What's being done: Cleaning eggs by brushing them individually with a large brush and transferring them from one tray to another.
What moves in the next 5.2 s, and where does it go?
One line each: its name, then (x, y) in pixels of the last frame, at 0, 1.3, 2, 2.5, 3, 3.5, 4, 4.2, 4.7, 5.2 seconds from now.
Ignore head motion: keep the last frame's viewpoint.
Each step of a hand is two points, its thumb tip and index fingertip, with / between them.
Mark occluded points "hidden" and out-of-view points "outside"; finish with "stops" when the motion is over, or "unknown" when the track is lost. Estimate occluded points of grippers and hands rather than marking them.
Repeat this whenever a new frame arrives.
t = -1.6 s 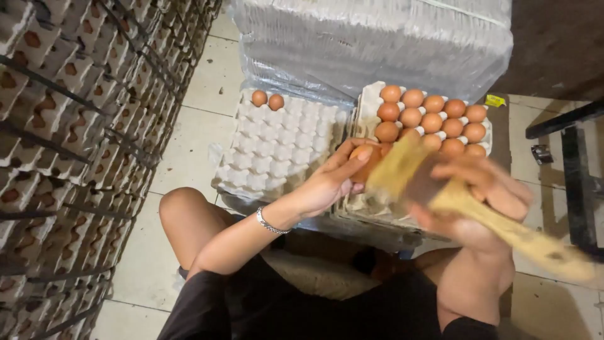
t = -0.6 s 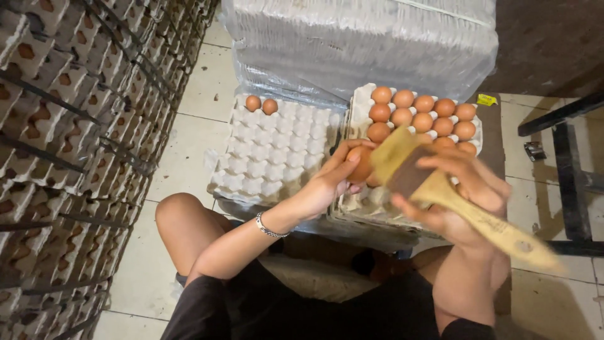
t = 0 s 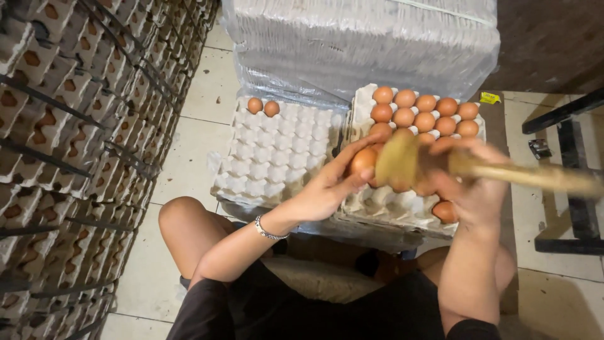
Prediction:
large wooden-handled brush: (464, 166) (457, 159) (455, 161) (452, 157) (455, 164) (454, 172) (453, 176) (452, 176) (440, 171) (433, 158)
brown egg: (364, 163) (362, 166) (361, 165) (361, 163) (364, 170) (365, 169) (361, 169) (360, 170) (357, 178) (355, 162)
left hand: (368, 171)/(379, 137) (365, 173)/(366, 144) (359, 166)/(367, 142) (359, 166)/(367, 140) (360, 169)/(370, 145) (366, 170)/(370, 144) (374, 182)/(363, 142) (375, 182)/(362, 146) (366, 174)/(361, 157) (359, 169)/(362, 143)
right hand: (423, 170)/(435, 151) (422, 162)/(428, 145) (422, 163)/(427, 145) (413, 160)/(431, 140) (424, 174)/(428, 147) (453, 184)/(432, 156) (472, 188)/(433, 165) (481, 184)/(438, 164) (456, 179)/(426, 158) (415, 162)/(417, 134)

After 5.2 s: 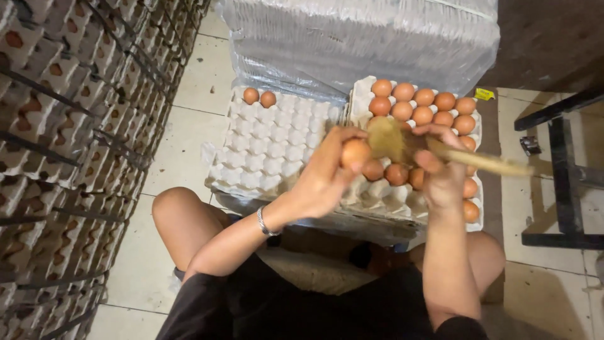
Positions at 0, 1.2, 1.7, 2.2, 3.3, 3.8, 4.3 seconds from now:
large wooden-handled brush: (434, 150) (392, 190) (385, 194) (389, 193) (389, 199) (382, 201) (388, 203)
brown egg: (356, 154) (337, 173) (333, 169) (339, 173) (329, 172) (333, 170) (339, 171)
left hand: (360, 161)/(364, 135) (327, 160)/(344, 158) (333, 167)/(340, 156) (338, 168)/(350, 157) (338, 172)/(339, 154) (329, 163)/(338, 163) (334, 161)/(345, 157)
right hand: (416, 154)/(418, 126) (369, 194)/(383, 174) (360, 197)/(375, 177) (343, 219)/(353, 194) (360, 199)/(376, 175) (371, 194)/(362, 200) (365, 193)/(354, 209)

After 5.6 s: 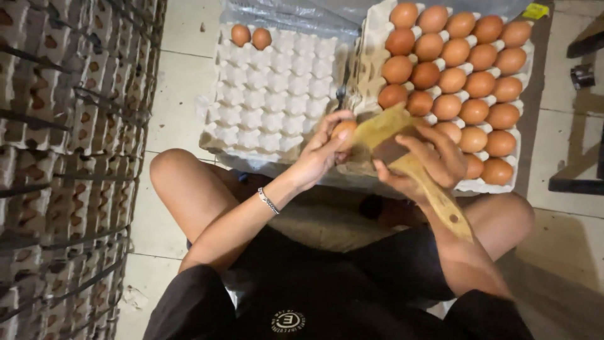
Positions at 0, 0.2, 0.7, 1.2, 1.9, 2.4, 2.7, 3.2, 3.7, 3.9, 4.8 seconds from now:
large wooden-handled brush: (410, 166) (395, 181) (398, 173) (408, 168) (387, 188) (403, 175) (399, 177) (388, 185) (389, 184) (397, 183) (378, 200)
left hand: (342, 134)/(346, 114) (340, 133)/(340, 119) (341, 136)/(343, 114) (339, 127)/(349, 115) (340, 133)/(354, 128) (336, 127)/(357, 126) (340, 132)/(352, 123) (336, 131)/(349, 122) (339, 134)/(351, 122) (331, 128)/(345, 119) (337, 134)/(335, 119)
right hand: (369, 162)/(395, 135) (363, 182)/(382, 158) (361, 173)/(385, 149) (350, 174)/(351, 175) (376, 180)/(393, 173) (383, 159)/(372, 169) (362, 187)/(382, 157) (357, 186)/(375, 159) (359, 183)/(376, 159) (377, 177)/(394, 150) (351, 199)/(366, 172)

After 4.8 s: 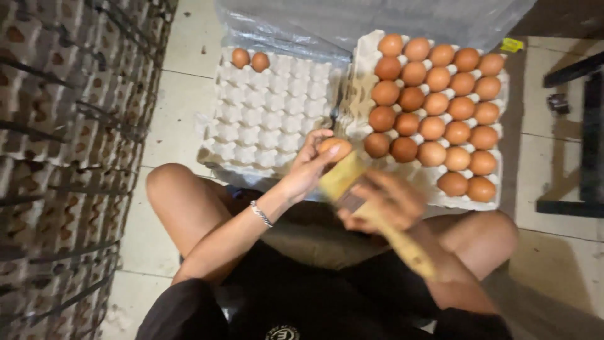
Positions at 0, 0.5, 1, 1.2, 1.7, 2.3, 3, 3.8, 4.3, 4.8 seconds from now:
large wooden-handled brush: (372, 210) (370, 208) (376, 200) (362, 212) (365, 206) (393, 185) (377, 202) (368, 210) (377, 201) (391, 190)
right hand: (346, 208)/(361, 183) (340, 207)/(353, 184) (346, 205)/(359, 180) (338, 213)/(345, 189) (342, 204)/(347, 187) (362, 186)/(383, 162) (351, 214)/(344, 197) (347, 205)/(358, 175) (346, 211)/(359, 183) (348, 210)/(359, 181)

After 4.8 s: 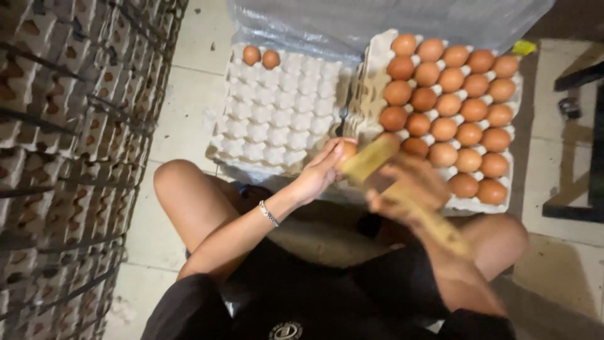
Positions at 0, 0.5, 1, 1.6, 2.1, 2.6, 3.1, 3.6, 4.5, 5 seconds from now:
large wooden-handled brush: (400, 193) (404, 190) (391, 199) (383, 211) (395, 201) (405, 191) (404, 196) (378, 212) (398, 196) (390, 199)
left hand: (338, 146)/(352, 138) (337, 147)/(353, 140) (332, 144)/(349, 138) (335, 147)/(352, 140) (337, 153)/(349, 143) (340, 155)/(345, 142) (344, 155)/(349, 138) (343, 157)/(352, 141) (342, 151)/(346, 140) (343, 157)/(348, 144)
right hand: (356, 212)/(368, 184) (345, 220)/(357, 192) (357, 198)/(375, 173) (352, 209)/(365, 186) (368, 184)/(390, 157) (382, 177)/(375, 189) (367, 205)/(385, 177) (362, 202)/(380, 174) (365, 197)/(382, 175) (361, 204)/(377, 177)

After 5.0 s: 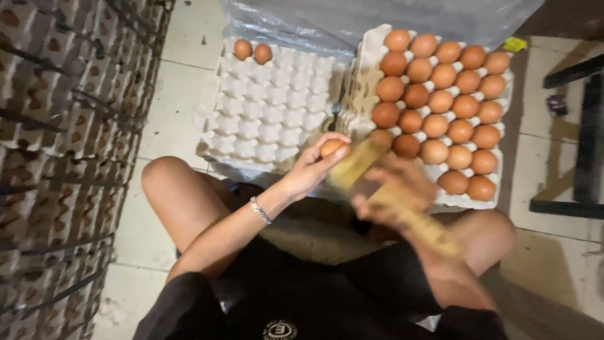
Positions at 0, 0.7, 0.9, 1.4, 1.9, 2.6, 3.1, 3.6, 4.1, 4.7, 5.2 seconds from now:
large wooden-handled brush: (388, 195) (383, 201) (396, 193) (387, 196) (376, 203) (374, 207) (385, 201) (568, 152) (532, 153) (493, 157) (427, 168)
brown egg: (334, 151) (339, 148) (341, 152) (336, 152) (337, 144) (336, 156) (335, 154) (404, 171) (415, 176) (429, 182) hidden
left hand: (341, 154)/(346, 140) (339, 148)/(345, 134) (339, 149)/(351, 137) (339, 151)/(342, 139) (340, 147)/(345, 134) (338, 149)/(354, 136) (329, 142)/(342, 129) (411, 186)/(414, 161) (439, 185)/(442, 176) (323, 83)/(317, 65) (271, 57)/(262, 47)
right hand: (358, 200)/(376, 173) (358, 202)/(373, 168) (359, 199)/(376, 175) (357, 196)/(376, 171) (381, 160)/(362, 183) (354, 201)/(373, 170) (359, 206)/(378, 171) (569, 138)/(570, 126) (514, 138)/(530, 125) (468, 147)/(485, 132) (396, 167)/(417, 143)

